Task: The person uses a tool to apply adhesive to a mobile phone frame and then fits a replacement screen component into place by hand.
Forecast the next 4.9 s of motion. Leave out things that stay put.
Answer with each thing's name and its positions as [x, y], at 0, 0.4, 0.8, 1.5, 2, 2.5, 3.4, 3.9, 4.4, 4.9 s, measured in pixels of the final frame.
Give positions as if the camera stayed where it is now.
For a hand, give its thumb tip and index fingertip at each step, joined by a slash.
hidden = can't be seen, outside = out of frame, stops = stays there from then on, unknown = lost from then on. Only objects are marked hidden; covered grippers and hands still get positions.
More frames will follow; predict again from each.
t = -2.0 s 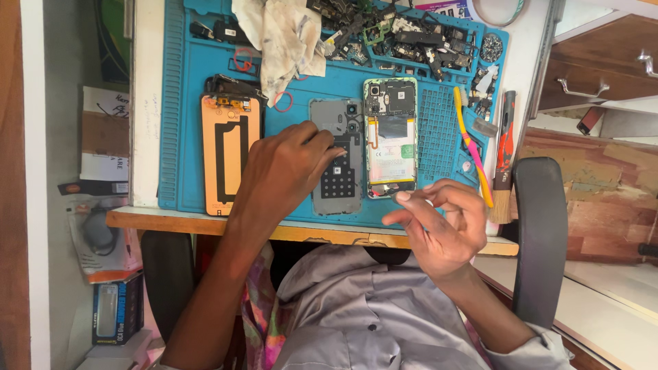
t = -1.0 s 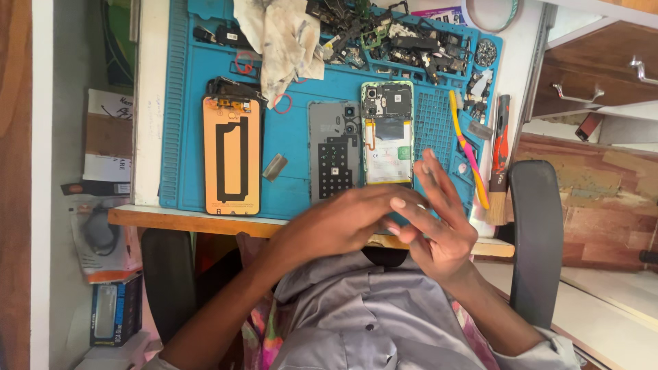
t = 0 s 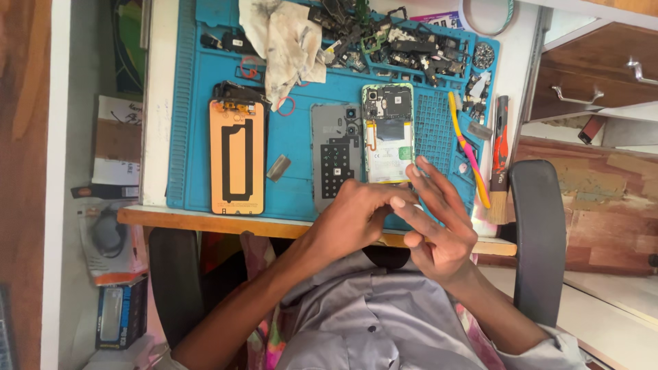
left hand: [382, 212]/[412, 198] [395, 210]/[406, 198] [395, 217]/[417, 200] [399, 219]/[405, 198] [394, 209]/[409, 195] [400, 209]/[405, 190] [400, 218]/[410, 197] [389, 219]/[414, 197] [391, 198]/[384, 188] [385, 207]/[386, 185]
right hand: [402, 234]/[394, 196] [403, 234]/[396, 193] [404, 230]/[398, 193] [405, 239]/[401, 197] [408, 224]/[407, 187] [400, 233]/[398, 198] [401, 230]/[400, 193] [403, 228]/[400, 191] [411, 199]/[417, 180] [436, 205]/[425, 182]

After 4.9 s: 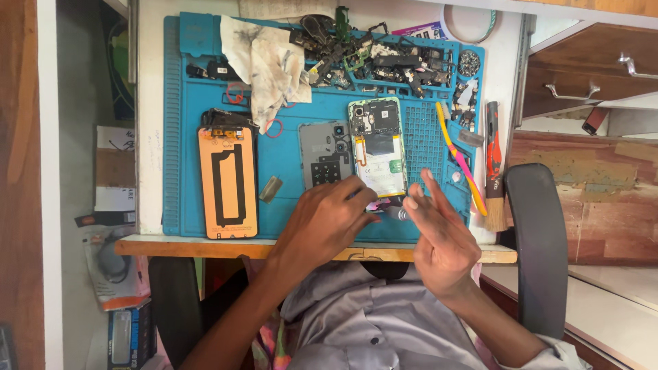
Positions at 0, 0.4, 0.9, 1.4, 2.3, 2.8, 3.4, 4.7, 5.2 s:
small silver-grey precision screwdriver: [396, 213] [400, 212] [402, 210] [412, 205] [419, 196] [426, 193] [423, 194] [391, 196] [374, 206]
left hand: [373, 222]/[373, 200] [373, 220]/[368, 201] [374, 218]/[369, 200] [375, 220]/[367, 204] [379, 218]/[378, 209] [378, 213]/[374, 208] [364, 221]/[372, 205] [321, 181]/[323, 170] [326, 188]/[319, 181]
right hand: [425, 216]/[410, 196] [411, 217]/[412, 197] [423, 214]/[417, 189] [416, 210]/[442, 178] [421, 201]/[446, 165] [424, 197]/[456, 159] [424, 197]/[450, 161] [394, 201]/[408, 163] [372, 210]/[380, 189]

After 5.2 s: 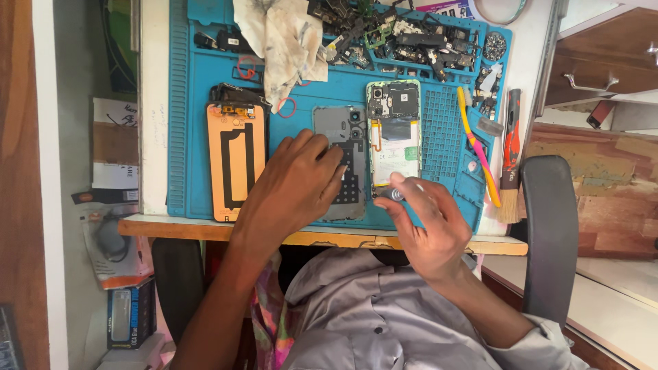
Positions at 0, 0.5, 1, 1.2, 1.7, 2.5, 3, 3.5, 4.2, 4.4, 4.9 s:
small silver-grey precision screwdriver: [391, 193] [388, 206] [393, 211] hidden hidden hidden hidden hidden hidden hidden hidden
left hand: [340, 172]/[333, 165] [366, 218]/[375, 192] [373, 222]/[388, 201] [364, 223]/[390, 215] [384, 229]/[396, 211] [361, 221]/[393, 215] [381, 222]/[403, 197] [370, 214]/[386, 198] [374, 216]/[384, 193] [361, 204]/[376, 201] [380, 213]/[381, 194]
right hand: [387, 198]/[399, 176] [384, 223]/[384, 214] [389, 222]/[380, 210] [382, 231]/[375, 211] [381, 227]/[378, 204] [381, 238]/[374, 211] [386, 229]/[386, 192] [387, 231]/[386, 191] [401, 198]/[388, 187] [381, 203]/[383, 190] [399, 211]/[375, 189]

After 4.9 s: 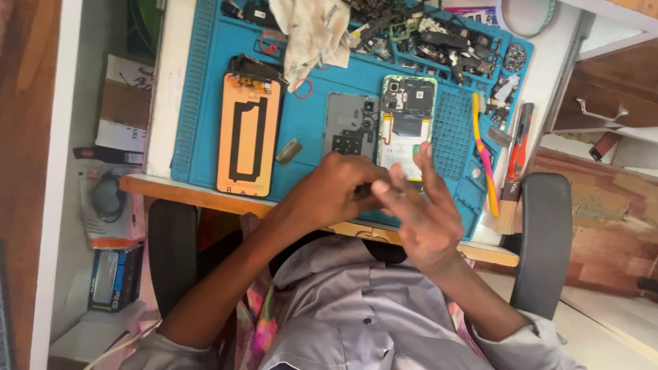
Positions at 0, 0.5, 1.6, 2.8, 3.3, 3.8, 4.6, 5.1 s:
small silver-grey precision screwdriver: hidden [391, 189] [402, 191] [417, 184] [415, 182] [413, 183] [416, 185] [418, 186]
left hand: [383, 207]/[387, 188] [370, 199]/[389, 175] [377, 197]/[385, 177] [376, 196]/[378, 182] [371, 198]/[373, 181] [375, 191]/[373, 181] [377, 193]/[377, 179] [380, 193]/[376, 181]
right hand: [402, 208]/[384, 181] [426, 187]/[400, 165] [431, 190]/[414, 168] [419, 188]/[453, 152] [417, 184]/[445, 147] [420, 184]/[443, 149] stops

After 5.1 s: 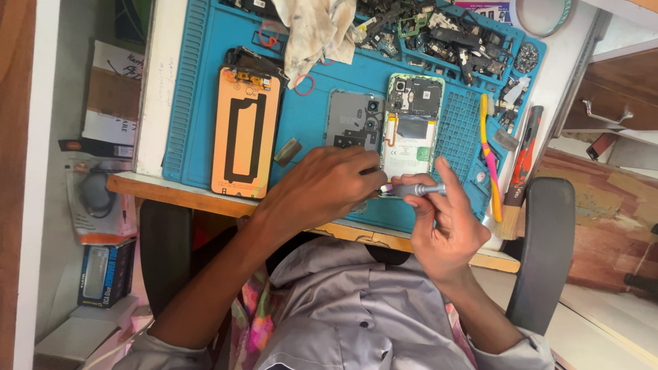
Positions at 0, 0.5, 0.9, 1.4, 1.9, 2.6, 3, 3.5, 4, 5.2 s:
small silver-grey precision screwdriver: [414, 190] [432, 182] [433, 181] [427, 185] [421, 183] [421, 172] [410, 182] [403, 184] [400, 182] hidden
left hand: [375, 197]/[371, 184] [379, 199]/[369, 197] [371, 201]/[367, 194] [362, 200]/[374, 186] [348, 177]/[352, 169] [353, 171]/[350, 154] [343, 175]/[340, 161] [366, 193]/[363, 178] [371, 191]/[374, 185] [371, 201]/[388, 180]
right hand: [420, 190]/[445, 156] [432, 186]/[473, 150] [430, 184]/[472, 147] [429, 186]/[462, 152] [422, 185]/[458, 150] [424, 175]/[453, 137] [418, 182]/[436, 150] [411, 185]/[418, 161] [404, 182]/[404, 163] [385, 198]/[386, 190]

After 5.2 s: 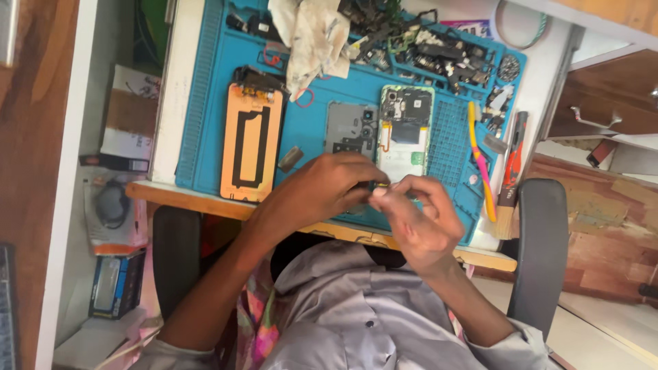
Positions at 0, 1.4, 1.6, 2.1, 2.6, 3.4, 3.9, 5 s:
small silver-grey precision screwdriver: hidden [389, 189] [391, 187] [394, 185] [394, 186] [389, 191] [381, 191] [435, 170]
left hand: [369, 201]/[384, 181] [364, 190]/[363, 164] [347, 184]/[352, 138] [331, 199]/[351, 123] [330, 188]/[348, 112] [364, 200]/[360, 186] [365, 195]/[372, 184] [360, 183]/[362, 175]
right hand: [382, 198]/[381, 189] [411, 189]/[396, 175] [409, 191]/[402, 168] [394, 187]/[407, 159] [400, 190]/[404, 164] [418, 192]/[397, 174] [390, 195]/[390, 181] [431, 173]/[480, 144]

